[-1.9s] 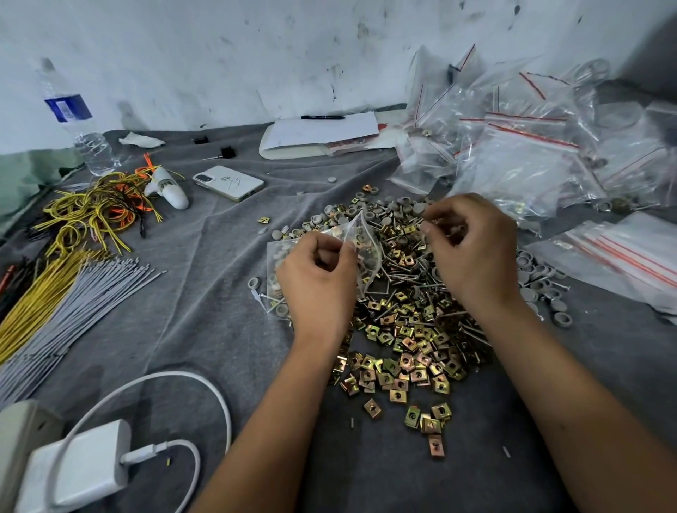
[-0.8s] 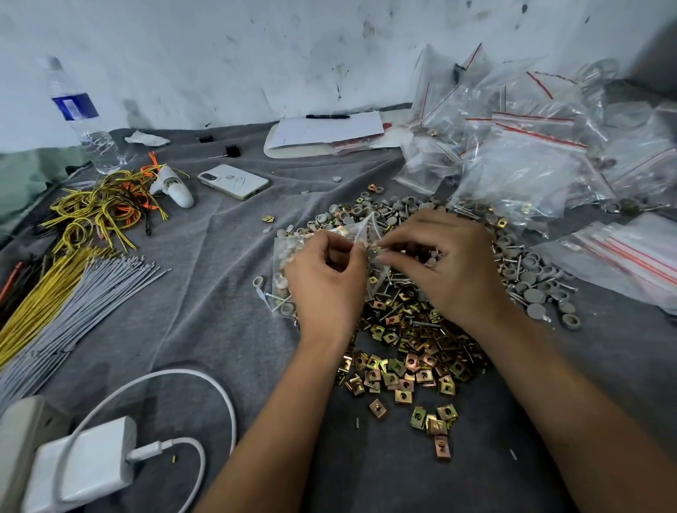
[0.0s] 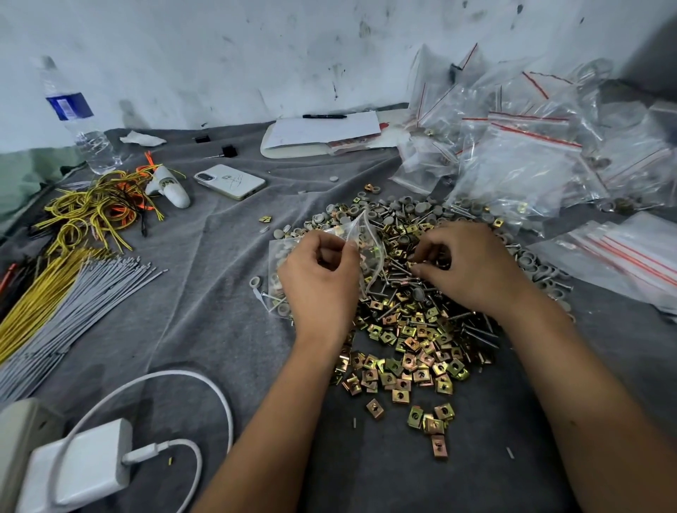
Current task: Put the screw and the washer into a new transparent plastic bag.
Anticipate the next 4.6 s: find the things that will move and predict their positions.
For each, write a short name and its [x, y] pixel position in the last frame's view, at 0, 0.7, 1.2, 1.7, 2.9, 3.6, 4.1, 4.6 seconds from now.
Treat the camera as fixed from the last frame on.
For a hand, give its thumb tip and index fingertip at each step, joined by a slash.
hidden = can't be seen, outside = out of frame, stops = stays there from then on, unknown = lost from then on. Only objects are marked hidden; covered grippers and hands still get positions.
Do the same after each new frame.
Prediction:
clear zip bag full of screws and washers: [361, 250] [357, 240] [362, 250] [355, 240] [384, 289] [368, 275] [397, 276] [400, 285]
left hand: [349, 240]/[352, 252] [356, 242]/[358, 252] [353, 241]/[356, 251] [359, 242]/[360, 250] [356, 200]/[360, 217] [317, 218]/[305, 221] [351, 226]/[339, 219] [382, 214]/[355, 193]
right hand: [408, 269]/[413, 263] [386, 251]/[387, 237] [407, 299]/[419, 286] [381, 260]/[383, 247] [387, 253]/[383, 251] [382, 280]/[378, 259] [412, 215]/[407, 219] [400, 233]/[395, 225]

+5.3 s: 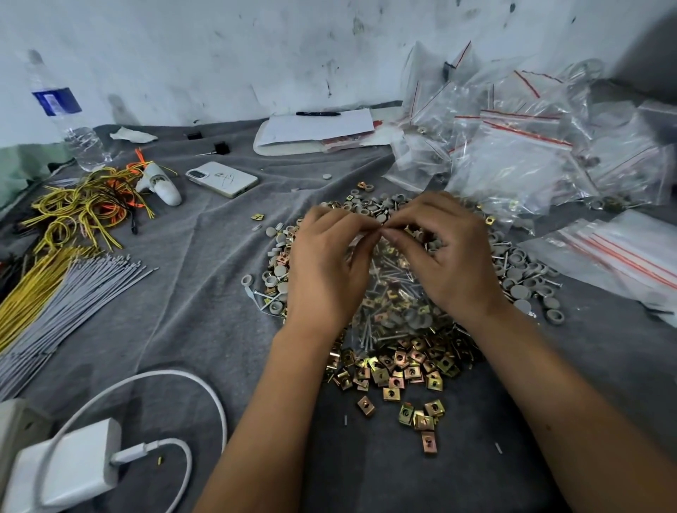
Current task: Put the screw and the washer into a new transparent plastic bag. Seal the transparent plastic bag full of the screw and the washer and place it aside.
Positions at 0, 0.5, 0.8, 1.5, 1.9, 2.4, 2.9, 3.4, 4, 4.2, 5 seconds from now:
clear zip bag full of screws and washers: [394, 294] [393, 295] [391, 294] [395, 292] [395, 286] [392, 283] [390, 293] [392, 304] [393, 291] [418, 241] [512, 173]
left hand: [371, 233]/[371, 227] [374, 235]/[374, 237] [372, 238]/[368, 240] [356, 246]/[357, 245] [350, 236]/[349, 236] [343, 234]/[337, 240] [364, 243]/[361, 244] [380, 249]/[369, 250] [393, 192]/[383, 221] [424, 137]/[409, 166] [550, 184]/[530, 154]
right hand: [388, 229]/[389, 222] [386, 232]/[390, 232] [386, 233]/[388, 232] [396, 228]/[396, 223] [406, 219]/[406, 214] [411, 220]/[414, 217] [390, 238]/[392, 227] [381, 249]/[383, 238] [385, 241]/[380, 245] [432, 201]/[424, 219] [628, 235]/[649, 223]

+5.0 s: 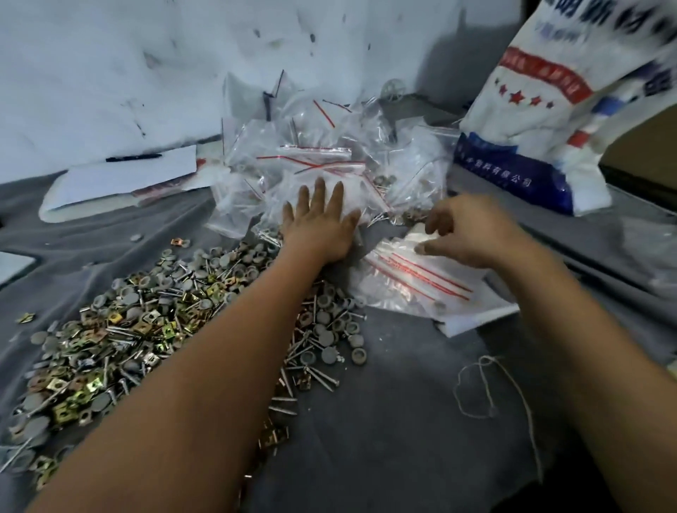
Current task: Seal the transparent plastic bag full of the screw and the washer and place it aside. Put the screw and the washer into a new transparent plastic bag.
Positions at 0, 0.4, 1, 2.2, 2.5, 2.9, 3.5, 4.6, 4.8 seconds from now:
new clear zip bag with red strip: [423, 275] [418, 272] [434, 175] [75, 339] [105, 322] [115, 322] [91, 313] [92, 300] [78, 308]
left hand: [354, 211]/[336, 183] [382, 249]/[383, 241] [388, 242]/[393, 225] [171, 334]/[136, 320] [160, 337]/[157, 333] [160, 337]/[169, 349] [140, 339]/[144, 348] [136, 336]/[127, 355] [143, 334]/[135, 359]
right hand: [415, 251]/[428, 237] [410, 269]/[430, 244] [464, 174]/[465, 167] [141, 314]/[154, 335] [157, 303]/[162, 341] [168, 315]/[171, 336] [162, 329]/[166, 350] [152, 336]/[153, 333] [160, 323]/[164, 318]

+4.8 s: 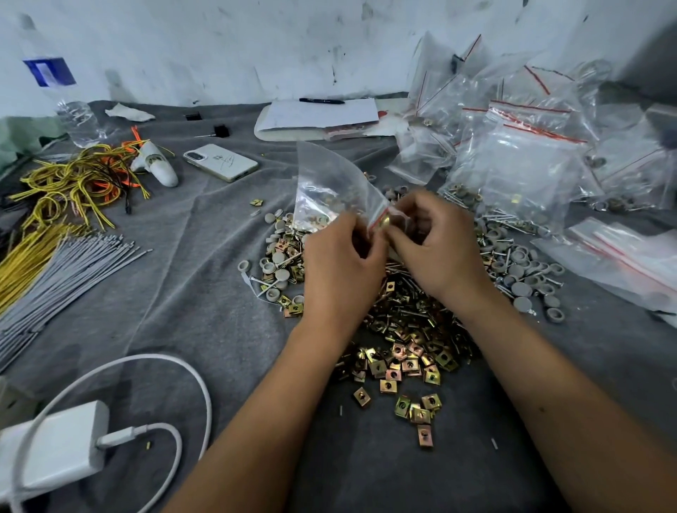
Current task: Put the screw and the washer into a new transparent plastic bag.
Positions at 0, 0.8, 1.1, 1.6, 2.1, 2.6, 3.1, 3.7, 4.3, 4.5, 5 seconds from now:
new clear zip bag with red strip: [336, 193] [191, 200] [265, 231] [286, 245] [236, 225] [286, 233] [305, 239] [300, 232] [322, 248] [321, 245] [305, 235]
left hand: [377, 228]/[372, 244] [218, 201]/[214, 192] [242, 215]/[245, 207] [326, 228]/[324, 242] [203, 202]/[196, 205] [261, 217]/[262, 225] [284, 225]/[285, 232] [273, 218]/[276, 227] [315, 227]/[315, 235] [304, 224]/[308, 231] [282, 219]/[287, 226]
right hand: [385, 225]/[392, 221] [360, 284]/[368, 280] [362, 243]/[365, 241] [352, 256]/[346, 242] [303, 321]/[305, 312] [315, 319]/[316, 304] [331, 304]/[335, 287] [326, 316]/[333, 303] [344, 248]/[344, 221] [363, 223]/[369, 214] [342, 270]/[351, 260]

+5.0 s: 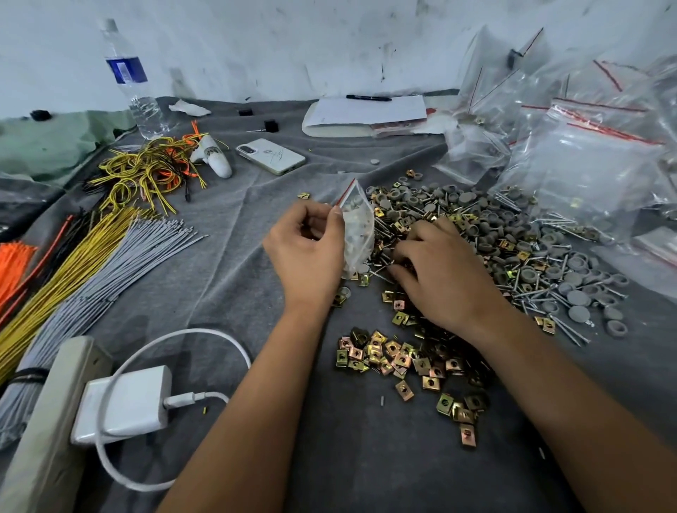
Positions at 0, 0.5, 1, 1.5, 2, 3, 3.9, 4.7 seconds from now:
new clear zip bag with red strip: [353, 228] [375, 245] [350, 228] [347, 228] [351, 229] [375, 243] [374, 242] [337, 221]
left hand: [332, 212]/[336, 219] [367, 223]/[365, 232] [328, 210]/[334, 216] [325, 211]/[331, 219] [330, 211]/[336, 220] [362, 223]/[365, 230] [362, 218]/[368, 222] [312, 202]/[322, 212]
right hand: [386, 265]/[395, 256] [392, 231]/[400, 217] [402, 231]/[410, 225] [383, 262]/[386, 255] [371, 276]/[382, 262] [406, 215]/[406, 212] [399, 230]/[408, 224] [403, 238]/[406, 240]

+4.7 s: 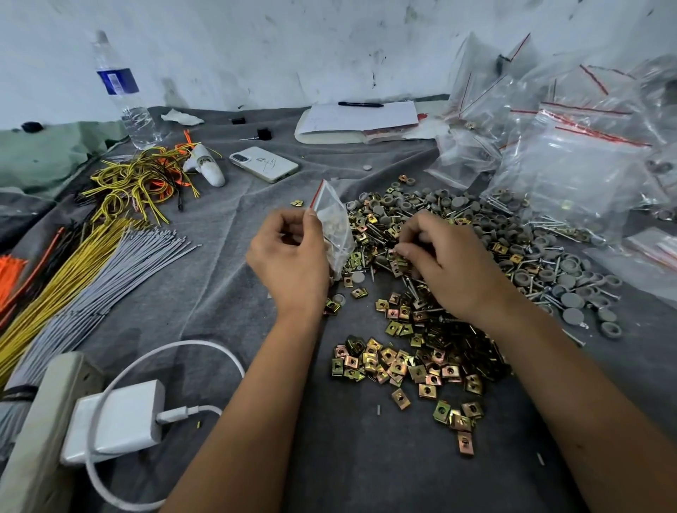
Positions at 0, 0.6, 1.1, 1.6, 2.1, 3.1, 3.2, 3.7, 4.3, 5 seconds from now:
new clear zip bag with red strip: [330, 228] [358, 240] [319, 224] [317, 223] [358, 243] [324, 230] [342, 237] [361, 252] [351, 244] [362, 253]
left hand: [305, 210]/[315, 220] [343, 220]/[349, 227] [291, 208]/[299, 216] [288, 208]/[298, 217] [350, 222]/[356, 230] [300, 210]/[308, 218] [326, 212]/[332, 220] [360, 231]/[361, 220] [335, 220]/[339, 215] [352, 231]/[354, 226]
right hand: [397, 244]/[400, 246] [380, 263]/[381, 265] [380, 271]/[374, 253] [356, 298]/[362, 281] [383, 247]/[378, 227] [369, 276]/[369, 270] [374, 260]/[374, 258] [391, 238]/[389, 228] [386, 246]/[395, 238] [389, 242]/[391, 233]

